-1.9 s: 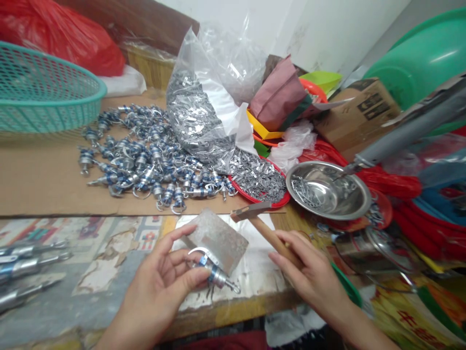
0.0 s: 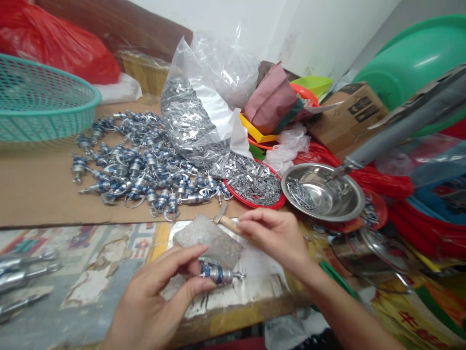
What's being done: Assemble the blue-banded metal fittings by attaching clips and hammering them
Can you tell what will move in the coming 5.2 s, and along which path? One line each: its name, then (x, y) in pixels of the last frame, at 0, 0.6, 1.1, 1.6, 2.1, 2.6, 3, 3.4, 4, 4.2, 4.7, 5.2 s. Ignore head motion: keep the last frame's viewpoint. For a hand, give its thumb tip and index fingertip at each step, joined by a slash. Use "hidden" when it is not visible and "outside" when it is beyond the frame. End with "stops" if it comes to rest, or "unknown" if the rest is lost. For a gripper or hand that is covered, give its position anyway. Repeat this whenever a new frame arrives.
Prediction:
small wooden-handled hammer: (258, 242) (258, 242) (258, 242) (258, 242) (258, 242) (258, 242) (258, 242) (258, 242) (268, 255) (264, 289) (276, 245) (276, 247)
blue-banded metal fitting: (216, 273) (215, 286) (209, 277) (205, 279) (205, 274) (206, 275) (206, 275) (206, 277) (206, 275) (206, 277) (107, 284) outside
left hand: (208, 273)/(211, 252) (206, 278)/(216, 285) (199, 281)/(209, 276) (211, 276)/(192, 237) (207, 273)/(188, 234) (205, 273)/(188, 233) (205, 275)/(188, 233) (207, 274)/(188, 233) (206, 273)/(187, 235) (204, 273)/(184, 233) unknown
right hand: (240, 219)/(236, 221) (217, 300)/(210, 282) (231, 318)/(208, 303) (252, 191)/(248, 188) (243, 208)/(239, 204) (214, 262)/(206, 269) (200, 262)/(200, 270) (199, 256)/(188, 259) (267, 261)/(256, 238) (277, 292)/(247, 262) (269, 249)/(265, 228) (258, 199)/(255, 194)

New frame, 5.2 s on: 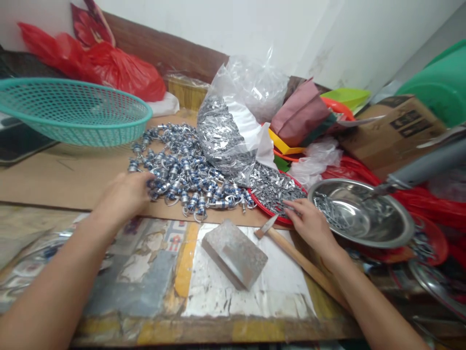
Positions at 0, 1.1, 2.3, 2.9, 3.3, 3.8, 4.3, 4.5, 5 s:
small wooden-handled hammer: (300, 260) (300, 260) (300, 260) (300, 260) (300, 260) (300, 260) (300, 260) (300, 260) (315, 270)
blue-banded metal fitting: (151, 185) (221, 262) (230, 283) (235, 286) (233, 279) stops
small flat metal clip: hidden hidden hidden hidden hidden (235, 268) (225, 265) (228, 263) (236, 258)
left hand: (166, 183)/(165, 180) (228, 270)/(227, 242) (228, 268)/(225, 275) (233, 273)/(213, 236) (233, 265)/(208, 229) (233, 267)/(210, 229) stops
right hand: (284, 211)/(279, 205) (236, 262)/(229, 268) (246, 293)/(228, 287) (282, 208)/(274, 207) (286, 203)/(276, 198) (235, 269)/(231, 273) (228, 263)/(222, 265) (222, 260)/(215, 260) (286, 253)/(281, 242)

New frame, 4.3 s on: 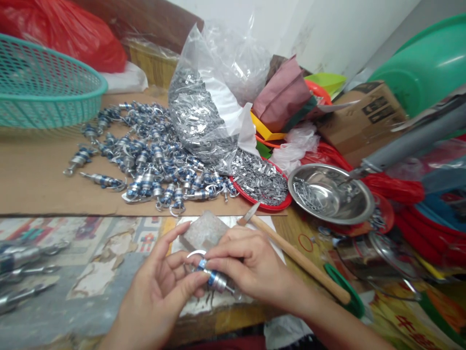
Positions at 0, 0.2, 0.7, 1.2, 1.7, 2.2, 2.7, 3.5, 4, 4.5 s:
small wooden-handled hammer: (293, 252) (293, 252) (298, 256) (293, 255) (293, 255) (293, 255) (289, 250) (289, 289) (271, 249) (279, 249)
blue-banded metal fitting: (212, 276) (213, 277) (214, 274) (212, 276) (210, 273) (213, 278) (215, 278) (214, 281) (216, 276) (221, 271)
small flat metal clip: (205, 262) (208, 259) (217, 253) (230, 228) (207, 258) (213, 262) (216, 265) hidden hidden hidden
left hand: (213, 264)/(188, 225) (212, 265)/(189, 225) (213, 267)/(189, 225) (211, 266)/(189, 227) (210, 267)/(190, 227) (211, 273)/(213, 261) (209, 268)/(216, 265) (210, 268)/(185, 258) (210, 272)/(213, 272) (210, 271)/(218, 273)
right hand: (208, 260)/(201, 263) (201, 259)/(194, 258) (269, 241)/(264, 231) (239, 230)/(229, 232) (217, 269)/(213, 275) (244, 282)/(210, 270) (273, 246)/(270, 235) (284, 289)/(254, 261) (256, 237)/(250, 221) (259, 182)/(259, 178)

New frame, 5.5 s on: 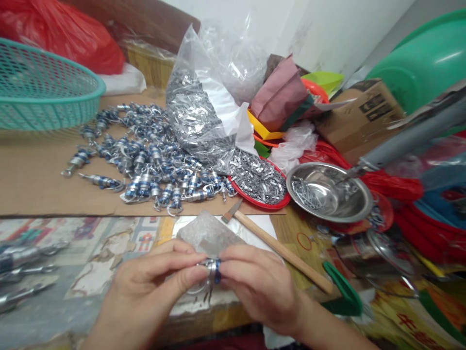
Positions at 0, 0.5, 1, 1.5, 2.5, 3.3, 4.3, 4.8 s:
small wooden-handled hammer: (277, 249) (277, 249) (277, 249) (277, 249) (277, 249) (279, 273) (265, 256) (265, 256)
blue-banded metal fitting: (215, 270) (210, 273) (208, 275) (207, 274) (205, 273) (207, 273) (211, 274) (213, 270)
left hand: (206, 267)/(218, 266) (205, 286)/(207, 259) (207, 265)/(193, 231) (204, 264)/(188, 223) (203, 264)/(189, 224) (204, 265)/(185, 222) (200, 273)/(208, 272) (207, 269)/(211, 247)
right hand: (225, 284)/(216, 273) (222, 285)/(210, 279) (261, 191)/(252, 191) (229, 228)/(219, 225) (204, 255)/(194, 259) (280, 285)/(250, 257) (256, 185)/(257, 180) (238, 218)/(231, 219)

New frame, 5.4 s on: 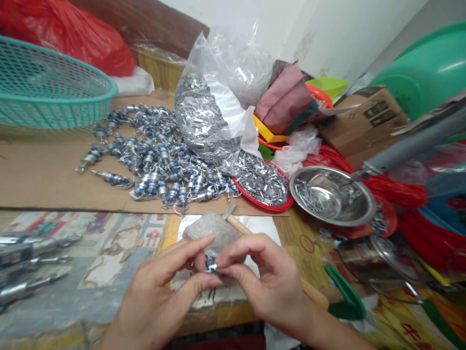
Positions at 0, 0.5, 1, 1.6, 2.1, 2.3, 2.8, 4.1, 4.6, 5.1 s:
small wooden-handled hammer: (271, 255) (271, 255) (271, 255) (271, 255) (271, 255) (271, 255) (271, 255) (272, 279) (268, 246) (281, 254)
blue-banded metal fitting: (211, 265) (217, 270) (215, 271) (214, 268) (215, 268) (213, 268) (215, 269) (214, 272) (138, 251) (59, 230)
blue-banded metal fitting: (114, 179) (114, 179) (114, 179) (114, 179) (114, 179) (114, 179) (114, 179) (114, 179) (114, 179) (152, 211)
left hand: (215, 268)/(219, 243) (211, 261)/(216, 273) (217, 277)/(203, 235) (218, 268)/(197, 229) stops
right hand: (229, 263)/(225, 262) (231, 288)/(215, 289) (237, 248)/(230, 245) (257, 189)/(258, 184) (243, 223)/(241, 226) (223, 259)/(216, 263) (204, 257)/(198, 260) (280, 290)/(266, 260) (265, 229)/(259, 223) (259, 188)/(260, 186)

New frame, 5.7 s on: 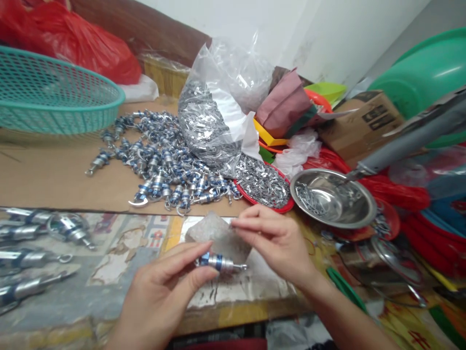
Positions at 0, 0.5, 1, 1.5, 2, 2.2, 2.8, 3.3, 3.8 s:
blue-banded metal fitting: (217, 262) (212, 267) (216, 274) (211, 271) (219, 277) (219, 274) stops
left hand: (211, 265)/(215, 246) (212, 271)/(216, 264) (207, 265)/(206, 278) (213, 267)/(201, 248) (219, 265)/(200, 230) (218, 261)/(199, 227) stops
right hand: (240, 224)/(230, 220) (223, 268)/(209, 257) (235, 309)/(213, 297) (222, 286)/(213, 276) (264, 192)/(263, 189) (260, 192)/(262, 187) (244, 228)/(233, 229) (231, 270)/(211, 265) (245, 252)/(246, 255)

